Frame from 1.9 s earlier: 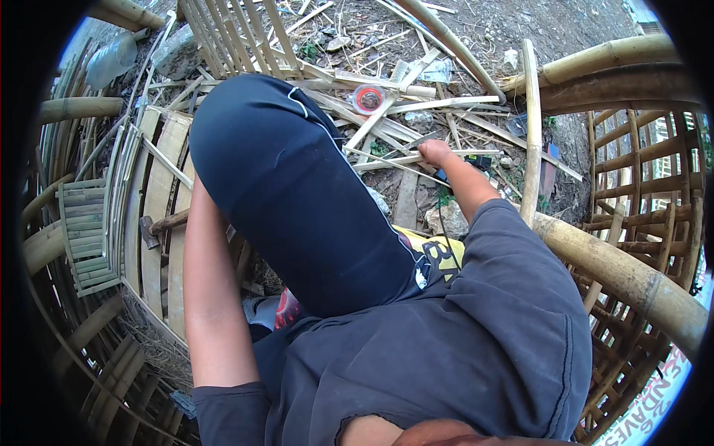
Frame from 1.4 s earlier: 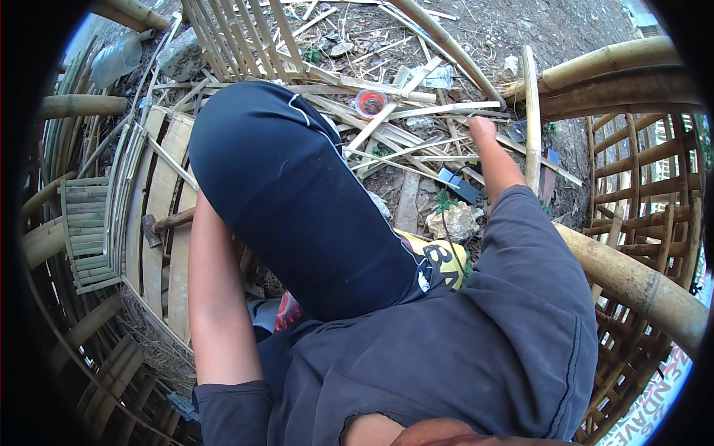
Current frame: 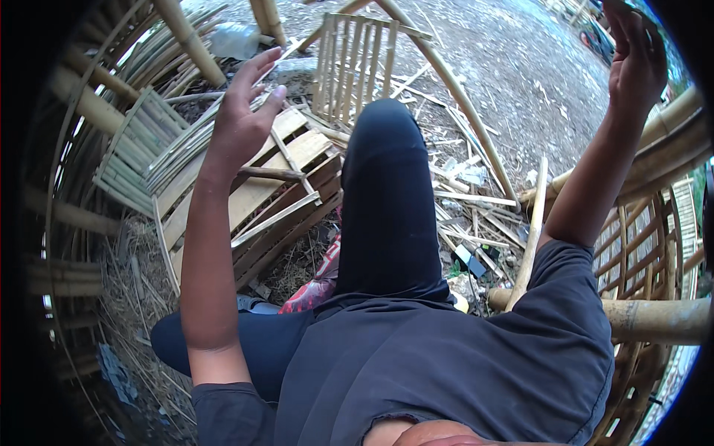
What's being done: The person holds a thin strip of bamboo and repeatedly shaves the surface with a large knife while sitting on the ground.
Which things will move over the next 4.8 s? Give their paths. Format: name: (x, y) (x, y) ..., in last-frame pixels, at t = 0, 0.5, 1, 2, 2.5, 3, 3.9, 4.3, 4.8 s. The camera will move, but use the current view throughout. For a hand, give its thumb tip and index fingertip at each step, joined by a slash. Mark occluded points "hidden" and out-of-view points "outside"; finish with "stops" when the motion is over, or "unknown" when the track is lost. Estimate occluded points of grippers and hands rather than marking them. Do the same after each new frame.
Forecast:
thin bamboo strip: hidden (214, 102) (185, 185) (271, 155) (295, 186) (311, 200) (316, 194) (263, 147) (172, 200)
large knife with black handle: hidden hidden hidden hidden hidden hidden (382, 132) (353, 22) (227, 31)
left hand: (280, 89)/(279, 50) (164, 185)/(169, 161) (189, 239)/(182, 226) (259, 223)/(244, 211) (267, 228)/(255, 221) (263, 230)/(263, 223) (266, 227)/(264, 222) (236, 203)/(232, 210) (170, 216)/(184, 210)
right hand: (619, 3)/(618, 4) outside (367, 117)/(374, 118) (366, 183)/(360, 178) (360, 187)/(363, 182) (359, 189)/(361, 184) (398, 117)/(406, 116) outside/(371, 5) (259, 49)/(243, 52)

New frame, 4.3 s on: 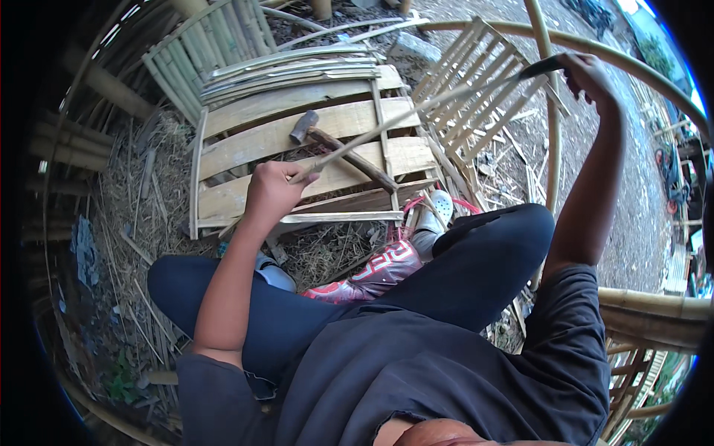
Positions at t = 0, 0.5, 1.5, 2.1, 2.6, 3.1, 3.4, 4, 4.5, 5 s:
thin bamboo strip: (374, 134) (240, 141) (285, 144) (277, 150) (284, 150) (282, 153) (278, 159) (273, 158) (276, 154) (295, 160)
large knife with black handle: (533, 70) outside (330, 55) (323, 60) (362, 37) (322, 61) (300, 85) (293, 97) (351, 47) (337, 63)
left hand: (314, 178)/(304, 181) (229, 162)/(249, 159) (270, 159)/(295, 167) (262, 155)/(285, 161) (266, 158)/(295, 164) (266, 161)/(295, 165) (265, 162)/(292, 167) (262, 158)/(286, 166) (267, 167)/(276, 164) (285, 174)/(290, 169)
right hand: (559, 55)/(558, 68) (446, 37)/(421, 24) (350, 75)/(357, 70) (342, 79)/(347, 75) (369, 53)/(378, 47) (342, 79)/(348, 73) (327, 96)/(342, 99) (319, 112)/(329, 108) (345, 63)/(358, 66) (327, 89)/(347, 100)

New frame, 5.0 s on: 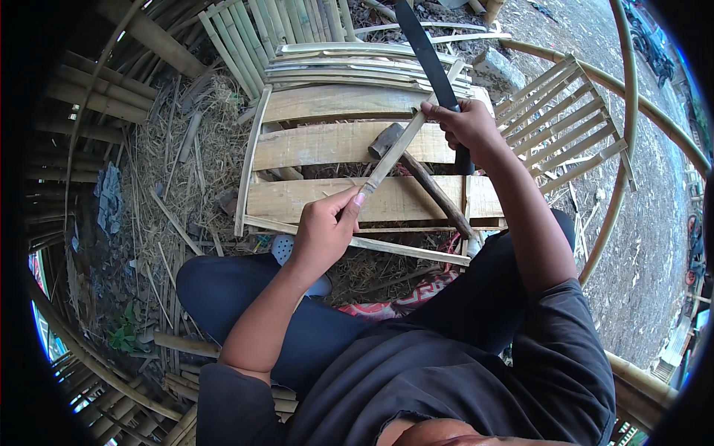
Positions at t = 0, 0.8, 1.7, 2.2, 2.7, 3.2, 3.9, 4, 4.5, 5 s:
thin bamboo strip: (374, 182) (336, 158) (258, 140) (307, 149) (327, 161) (367, 173) (360, 177) (356, 176) (342, 190) (334, 201)
large knife with black handle: (440, 80) (449, 79) (463, 60) (445, 72) (441, 59) (435, 59) (405, 76) (386, 93) (374, 109) (378, 114)
left hand: (362, 198)/(366, 190) (328, 172)/(335, 176) (255, 152)/(269, 149) (300, 160)/(314, 167) (319, 168)/(336, 170) (359, 186)/(370, 189) (348, 180)/(368, 184) (345, 180)/(365, 184) (334, 183)/(358, 189) (331, 183)/(357, 188)
right hand: (423, 107)/(442, 125) (428, 106)/(437, 121) (470, 83)/(477, 90) (448, 92)/(460, 91) (450, 80)/(446, 82) (445, 77)/(451, 94) (415, 100)/(425, 116) (403, 111)/(414, 123) (391, 125)/(408, 139) (391, 125)/(405, 140)

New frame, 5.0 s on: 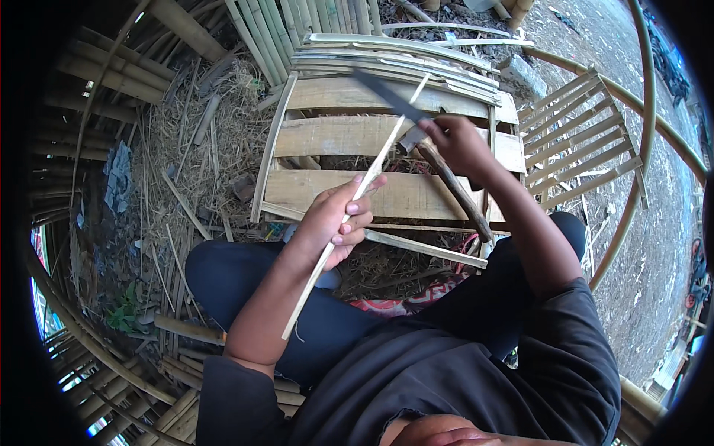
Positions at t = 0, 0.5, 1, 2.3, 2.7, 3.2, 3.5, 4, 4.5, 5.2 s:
thin bamboo strip: (359, 193) (359, 185) (365, 180) (380, 174) (336, 150) (347, 163) (366, 182) (373, 186) (366, 177) (278, 166)
large knife with black handle: (407, 110) (375, 133) (387, 113) (387, 129) (389, 122) (394, 103) (367, 143) (379, 134) (370, 137) (411, 187)
left hand: (358, 175)/(383, 182) (362, 165)/(384, 173) (372, 154)/(393, 162) (380, 157)/(391, 178) (333, 136)/(350, 142) (344, 150)/(365, 151) (366, 161)/(381, 169) (374, 165)/(386, 175) (361, 160)/(374, 167) (264, 135)/(284, 127)
right hand: (420, 122)/(431, 138) (399, 142)/(406, 152) (409, 130)/(418, 144) (395, 152)/(413, 163) (402, 148)/(418, 170) (407, 127)/(411, 142) (388, 164)/(399, 173) (383, 165)/(403, 171) (386, 153)/(395, 175) (436, 182)/(440, 177)

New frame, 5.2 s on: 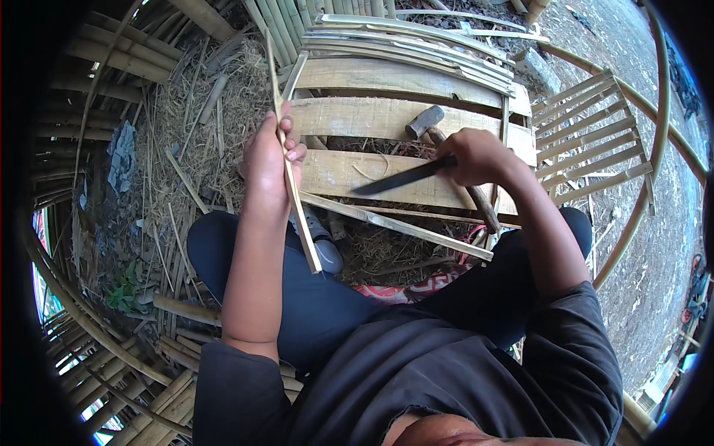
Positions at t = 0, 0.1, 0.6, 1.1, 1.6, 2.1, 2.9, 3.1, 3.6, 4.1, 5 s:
thin bamboo strip: (283, 145) (291, 147) (325, 153) (364, 152) (374, 155) (370, 145) (363, 147) (362, 148) (368, 155) (364, 157) (335, 155)
large knife with black handle: (419, 173) (422, 146) (430, 70) (379, 118) (372, 137) (375, 110) (374, 113) (371, 114) (380, 104) (415, 58) (431, 54)
left hand: (271, 113)/(291, 105) (281, 115)/(301, 108) (327, 122)/(348, 120) (361, 136)/(388, 148) (366, 140)/(383, 162) (365, 136)/(382, 155) unknown
right hand: (446, 169)/(450, 164) (458, 151)/(462, 146) (456, 107)/(453, 88) (410, 136)/(430, 138) (405, 140)/(431, 137) (405, 133)/(433, 134) (408, 126)/(437, 125) (406, 128)/(434, 126) (408, 121)/(432, 121) (435, 90)/(455, 100) (437, 81)/(449, 105)

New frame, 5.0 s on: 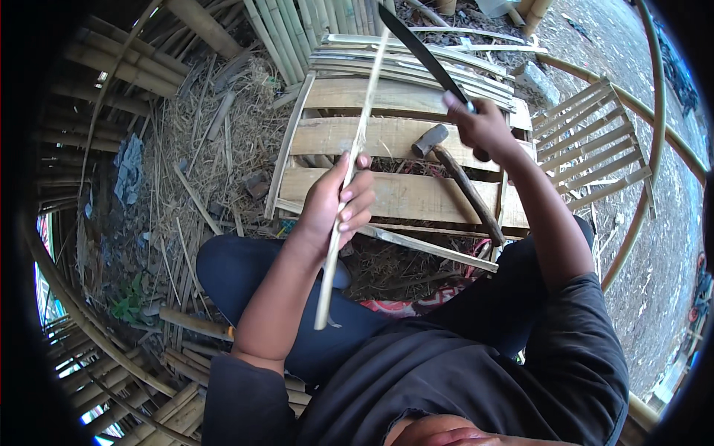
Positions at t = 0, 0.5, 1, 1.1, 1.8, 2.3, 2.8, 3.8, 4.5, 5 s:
thin bamboo strip: (349, 173) (305, 135) (301, 130) (300, 125) (397, 136) (370, 157) (368, 156) (367, 156) (366, 164) (370, 167)
large knife with black handle: (438, 74) (390, 146) (432, 109) (443, 96) (521, 56) (501, 45) (442, 79) (469, 65) (443, 80) (456, 83)
left hand: (350, 152)/(367, 163) (286, 120)/(313, 107) (281, 120)/(298, 100) (293, 117)/(308, 100) (324, 174)/(327, 149) (356, 177)/(358, 165) (356, 177)/(346, 161) (357, 180)/(344, 167) (361, 182)/(349, 172) (365, 182)/(355, 169)
right hand: (444, 101)/(456, 123) (397, 199)/(407, 199) (422, 141)/(423, 159) (427, 145)/(446, 148) (501, 98)/(514, 103) (515, 73)/(517, 80) (467, 90)/(470, 100) (472, 87)/(475, 97) (444, 100)/(450, 111) (459, 96)/(469, 127)

